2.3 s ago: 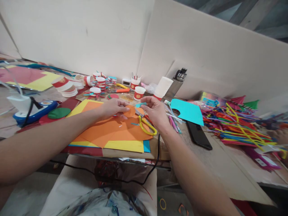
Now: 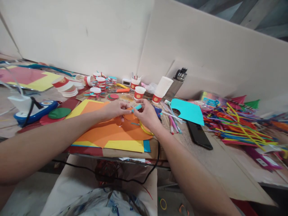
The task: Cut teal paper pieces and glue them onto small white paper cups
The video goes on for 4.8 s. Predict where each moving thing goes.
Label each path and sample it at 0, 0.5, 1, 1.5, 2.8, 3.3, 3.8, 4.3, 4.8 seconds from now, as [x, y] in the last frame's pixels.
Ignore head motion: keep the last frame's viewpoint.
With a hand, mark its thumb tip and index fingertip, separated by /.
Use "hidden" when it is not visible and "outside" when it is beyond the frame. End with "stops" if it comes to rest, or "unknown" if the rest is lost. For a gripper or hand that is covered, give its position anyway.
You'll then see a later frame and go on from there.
red and orange paper disc: [130, 115] [127, 108] [126, 107] [130, 109] [132, 110] [132, 110] [136, 110] [136, 109] [143, 102]
wide teal paper strip: [137, 108] [134, 99] [133, 99] [136, 100] [137, 102] [138, 101] [140, 101] [140, 100] [150, 94]
teal disc with white rim: hidden [117, 114] [117, 114] [117, 114] [117, 114] [117, 114] [114, 113] [120, 108] [127, 103]
left hand: [134, 113]/[130, 114] [131, 103]/[129, 105] [132, 104]/[131, 106] [133, 107]/[133, 107] [133, 108]/[131, 110] [135, 107]/[133, 108] [115, 110]/[112, 110] [119, 104]/[116, 105] [127, 100]/[123, 98]
right hand: [134, 110]/[135, 103] [131, 104]/[133, 96] [127, 106]/[128, 102] [131, 108]/[135, 110] [135, 102]/[136, 107] [134, 104]/[136, 106] [137, 105]/[139, 107] [138, 104]/[140, 102] [146, 98]/[149, 98]

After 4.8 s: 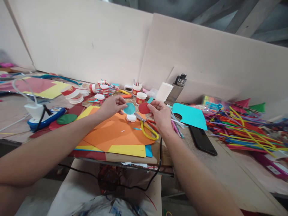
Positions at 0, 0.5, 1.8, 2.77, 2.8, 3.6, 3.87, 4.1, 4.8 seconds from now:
red and orange paper disc: [144, 108] [141, 108] [137, 109] [135, 111] [135, 111] [130, 107] [130, 108] [127, 106] [125, 105]
wide teal paper strip: [150, 100] [147, 100] [139, 102] [138, 102] [138, 102] [128, 99] [128, 99] [126, 97] [122, 97]
left hand: [129, 106]/[125, 104] [132, 105]/[130, 104] [135, 109]/[137, 106] [138, 112]/[135, 108] [139, 112]/[136, 109] [130, 106]/[130, 106] [130, 107]/[130, 107] [128, 105]/[129, 104] [124, 104]/[125, 103]
right hand: [147, 104]/[149, 104] [145, 105]/[146, 104] [141, 107]/[141, 107] [137, 110]/[138, 109] [137, 110]/[138, 109] [143, 108]/[143, 107] [140, 111]/[140, 111] [145, 109]/[144, 108] [148, 115]/[147, 117]

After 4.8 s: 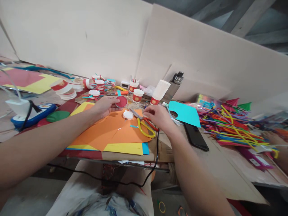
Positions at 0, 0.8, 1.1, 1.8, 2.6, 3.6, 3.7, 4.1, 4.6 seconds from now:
red and orange paper disc: [122, 102] [127, 104] [127, 104] [130, 107] [125, 104] [123, 100] stops
wide teal paper strip: [119, 93] [124, 95] [124, 95] [127, 98] [121, 95] [118, 92] stops
narrow teal paper strip: [134, 127] [133, 128] [132, 123] [132, 112] [132, 125] stops
blue hot glue gun: [160, 115] [160, 115] [160, 115] [160, 115] [160, 115] [154, 99] [152, 97] [142, 102] [141, 103]
left hand: [121, 101]/[122, 100] [126, 102]/[125, 102] [126, 103]/[125, 102] [131, 106]/[130, 106] [126, 105]/[126, 103] [121, 100]/[120, 99] stops
right hand: [145, 113]/[144, 114] [135, 126]/[135, 129] [136, 124]/[135, 127] [133, 111]/[140, 108] [137, 116]/[136, 118] [151, 106]/[151, 104] [147, 107]/[149, 103] [141, 111]/[141, 100] [140, 113]/[140, 102]

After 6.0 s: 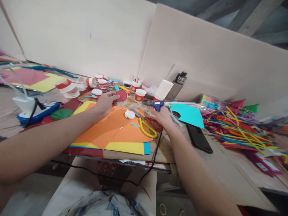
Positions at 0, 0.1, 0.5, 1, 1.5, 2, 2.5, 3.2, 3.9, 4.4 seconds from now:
red and orange paper disc: [122, 95] [123, 96] [126, 98] [128, 101] [131, 103] [131, 104] [130, 104] [127, 102] [131, 106] [130, 107]
wide teal paper strip: [117, 88] [118, 89] [122, 90] [124, 92] [127, 95] [127, 96] [126, 96] [122, 96] [126, 99] [126, 99]
narrow teal paper strip: [134, 125] [134, 125] [133, 125] [135, 110] [134, 109] [134, 109] [134, 111] [131, 110] [135, 114] [134, 115]
blue hot glue gun: [154, 109] [155, 110] [157, 114] stops
left hand: [122, 96]/[119, 96] [123, 97]/[121, 96] [125, 100]/[124, 100] [129, 101]/[128, 100] [133, 104]/[132, 103] [133, 105]/[131, 103] [134, 109]/[131, 104] [131, 107]/[127, 103] [135, 111]/[131, 108] [133, 112]/[132, 109]

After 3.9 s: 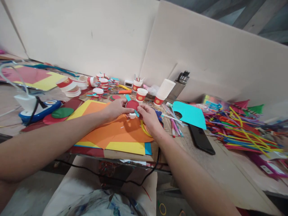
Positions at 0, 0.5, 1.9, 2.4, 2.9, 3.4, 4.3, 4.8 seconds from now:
red and orange paper disc: [132, 106] [132, 106] [137, 108] [136, 109] [133, 110] [128, 106] [128, 109] [132, 111]
wide teal paper strip: [128, 98] [127, 98] [141, 98] [140, 100] [137, 101] [131, 96] [131, 102] [134, 102]
narrow teal paper strip: [137, 113] [136, 114] [137, 115] [134, 117] [131, 117] [126, 113] [124, 117] [129, 119]
left hand: [136, 110]/[132, 108] [135, 111]/[133, 108] [135, 108]/[136, 109] [135, 106]/[137, 108] [137, 108]/[138, 109] [131, 103]/[132, 103] [133, 107]/[134, 106] [138, 109]/[138, 106]
right hand: [136, 106]/[136, 109] [135, 107]/[135, 111] [142, 107]/[142, 106] [140, 109]/[140, 107] [138, 109]/[139, 106] [182, 117]/[177, 117] [178, 115]/[175, 114] [153, 99]/[150, 98]

